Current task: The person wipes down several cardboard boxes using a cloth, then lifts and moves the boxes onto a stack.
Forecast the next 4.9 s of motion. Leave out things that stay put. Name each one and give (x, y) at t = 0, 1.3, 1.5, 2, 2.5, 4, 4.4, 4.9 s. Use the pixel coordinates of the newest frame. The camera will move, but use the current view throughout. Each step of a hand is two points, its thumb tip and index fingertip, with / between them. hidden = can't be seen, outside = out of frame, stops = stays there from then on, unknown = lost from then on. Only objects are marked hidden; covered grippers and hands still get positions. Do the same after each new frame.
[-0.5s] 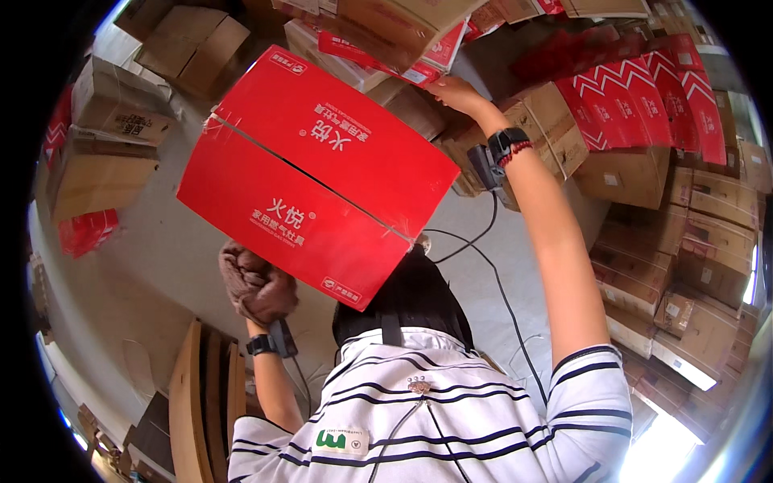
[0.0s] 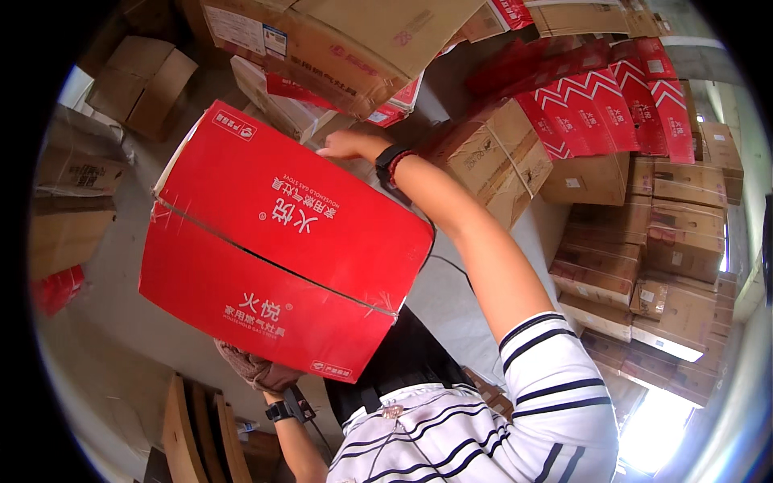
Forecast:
red cardboard box with white lettering: (285, 245) (473, 280) (485, 297) (492, 273) (498, 211) (569, 137) (566, 144) (566, 144)
brown cloth: (256, 367) (371, 308) (427, 296) (540, 227) (571, 147) (645, 175) (645, 260) (658, 252)
left hand: (250, 343)/(218, 333) (350, 291)/(377, 284) (428, 284)/(422, 256) (544, 195)/(555, 205) (572, 138)/(573, 148) (651, 162)/(645, 171) (646, 249)/(640, 246) (662, 236)/(662, 225)
right hand: (321, 156)/(333, 159) (515, 324)/(501, 326) (515, 348)/(502, 348) (537, 333)/(524, 330) (572, 230)/(561, 226) (652, 199)/(652, 190) (655, 268)/(647, 255) (663, 256)/(657, 247)

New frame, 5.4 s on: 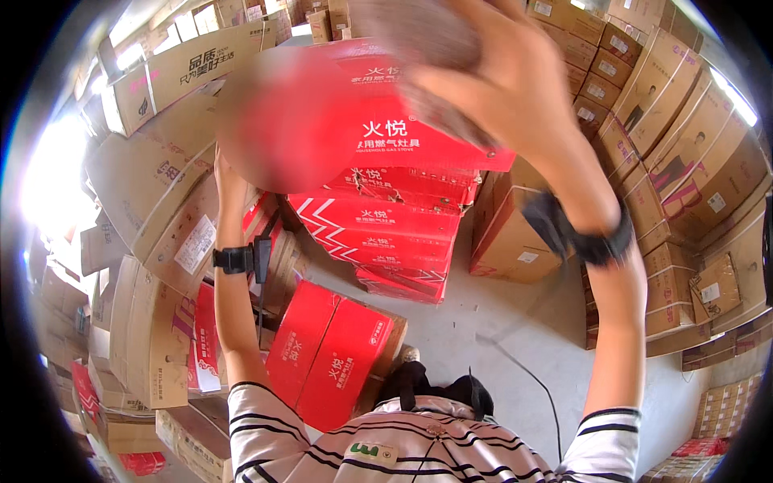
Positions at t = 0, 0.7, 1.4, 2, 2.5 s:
brown cloth: (429, 60) hidden hidden (289, 82) (460, 59)
left hand: (253, 140)/(240, 123) (264, 89)/(260, 87) (269, 106)/(263, 111) (267, 104)/(262, 106) (269, 98)/(267, 99)
right hand: (426, 80)/(435, 34) (329, 80)/(328, 71) (531, 54)/(537, 48) (276, 82)/(265, 78) (449, 58)/(438, 51)

